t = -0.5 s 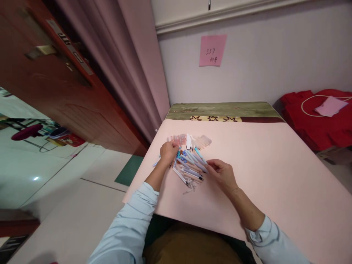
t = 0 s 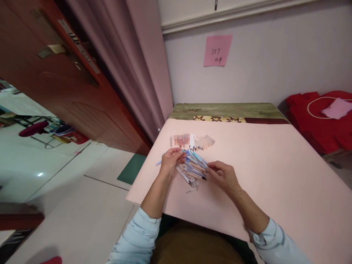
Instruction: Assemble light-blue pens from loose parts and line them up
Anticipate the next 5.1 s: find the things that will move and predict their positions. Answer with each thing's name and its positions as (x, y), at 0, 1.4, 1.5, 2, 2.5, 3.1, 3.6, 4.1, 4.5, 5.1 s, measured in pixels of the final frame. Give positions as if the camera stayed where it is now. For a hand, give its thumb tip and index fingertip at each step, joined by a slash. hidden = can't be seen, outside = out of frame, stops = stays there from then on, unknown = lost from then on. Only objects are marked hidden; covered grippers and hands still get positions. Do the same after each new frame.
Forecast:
light-blue pen: (201, 160) (198, 161) (198, 161) (199, 163) (200, 163) (239, 141) (278, 145) (276, 144) (272, 147) (276, 148)
left hand: (184, 151)/(181, 150) (188, 153)/(186, 151) (188, 153)/(186, 151) (191, 155)/(189, 152) (191, 153)/(189, 150) (152, 163)/(149, 159) (152, 165)/(150, 161) (153, 165)/(154, 163) stops
right hand: (208, 169)/(206, 168) (207, 171)/(206, 171) (207, 172)/(206, 171) (206, 172)/(205, 171) (207, 171)/(208, 170) (242, 151)/(241, 149) (284, 152)/(284, 155) (282, 152)/(283, 154) (278, 156)/(279, 157) (278, 151)/(283, 151)

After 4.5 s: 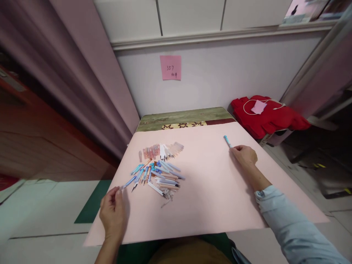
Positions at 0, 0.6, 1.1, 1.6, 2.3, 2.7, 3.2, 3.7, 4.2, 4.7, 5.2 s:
left hand: (120, 191)/(120, 189) (120, 193)/(122, 190) (121, 193)/(119, 190) (130, 186)/(133, 185) (129, 181)/(133, 178) (131, 174)/(133, 173) (135, 173)/(135, 173) (134, 172)/(135, 172) (140, 169)/(142, 167) (130, 171)/(136, 169) (133, 171)/(135, 165)
right hand: (233, 150)/(235, 151) (231, 146)/(236, 146) (183, 168)/(183, 170) (187, 165)/(188, 166) (187, 165)/(188, 165) (187, 165)/(188, 166) (183, 170)/(183, 170) (182, 175)/(182, 176) stops

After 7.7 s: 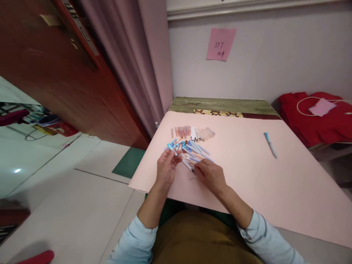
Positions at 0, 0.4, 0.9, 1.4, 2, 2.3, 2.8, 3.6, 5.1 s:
light-blue pen grip section: (172, 150) (179, 155) (178, 159) (179, 160) (195, 171) (196, 171) (179, 162) (180, 164) (192, 159)
left hand: (175, 151)/(174, 151) (182, 158)/(182, 157) (183, 163)/(182, 162) (182, 162)/(180, 161) (197, 172)/(198, 172) (194, 171)/(196, 170) (179, 163)/(180, 162) (182, 166)/(183, 164) (196, 161)/(193, 162)
right hand: (197, 167)/(196, 168) (195, 165)/(195, 167) (196, 162)/(196, 163) (214, 166)/(213, 164) (207, 178)/(205, 174) (208, 179)/(205, 170) (205, 178)/(201, 175) (202, 175)/(203, 175) (202, 166)/(204, 172)

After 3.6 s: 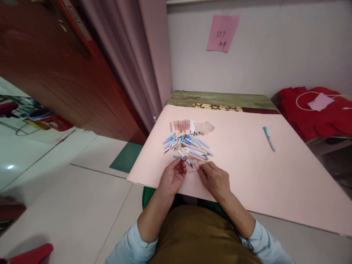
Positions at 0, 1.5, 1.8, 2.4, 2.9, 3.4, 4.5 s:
light-blue pen grip section: (179, 157) (191, 151) (193, 141) (201, 123) (199, 127) (194, 125) (192, 124)
left hand: (181, 159)/(182, 157) (196, 154)/(192, 155) (194, 142)/(192, 143) (204, 124)/(201, 124) (199, 127)/(198, 127) (194, 126)/(194, 126) (192, 125)/(191, 125)
right hand: (201, 168)/(201, 168) (201, 159)/(204, 164) (198, 147)/(200, 151) (205, 125)/(208, 132) (202, 125)/(204, 131) (210, 129)/(210, 137) (213, 147)/(212, 147)

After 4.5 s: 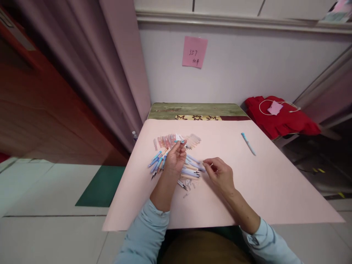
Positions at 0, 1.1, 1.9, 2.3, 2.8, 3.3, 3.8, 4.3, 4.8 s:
light-blue pen grip section: (180, 142) (178, 141) (182, 143) (186, 145) (202, 154) (212, 158) (220, 160) (230, 160) (220, 149)
left hand: (180, 143)/(180, 144) (178, 142)/(178, 142) (181, 143)/(182, 144) (185, 146)/(186, 145) (201, 154)/(202, 154) (211, 158)/(212, 159) (221, 161)/(221, 161) (231, 160)/(232, 160) (220, 150)/(221, 151)
right hand: (206, 165)/(204, 165) (200, 186)/(197, 186) (205, 162)/(205, 163) (195, 148)/(193, 147) (213, 156)/(211, 155) (226, 163)/(223, 162) (230, 164)/(229, 161) (243, 166)/(240, 160) (248, 161)/(243, 159)

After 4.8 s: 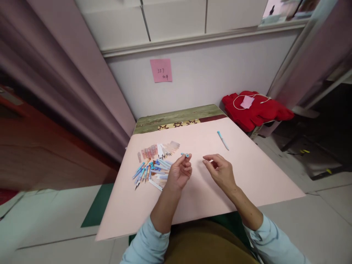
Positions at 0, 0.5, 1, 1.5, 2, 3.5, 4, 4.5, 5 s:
light-blue pen grip section: (185, 155) (153, 147) (146, 150) (175, 156) (176, 159) (150, 163) (140, 166) stops
left hand: (185, 155)/(186, 156) (152, 148)/(152, 148) (145, 150)/(146, 151) (175, 157)/(176, 157) (180, 159)/(180, 161) (152, 165)/(151, 162) (143, 167)/(143, 165) stops
right hand: (206, 161)/(204, 160) (192, 176)/(190, 177) (186, 174)/(184, 176) (180, 160)/(181, 156) (183, 160)/(183, 160) (182, 170)/(181, 172) (165, 164)/(165, 164) (167, 164)/(167, 164) (178, 155)/(177, 157)

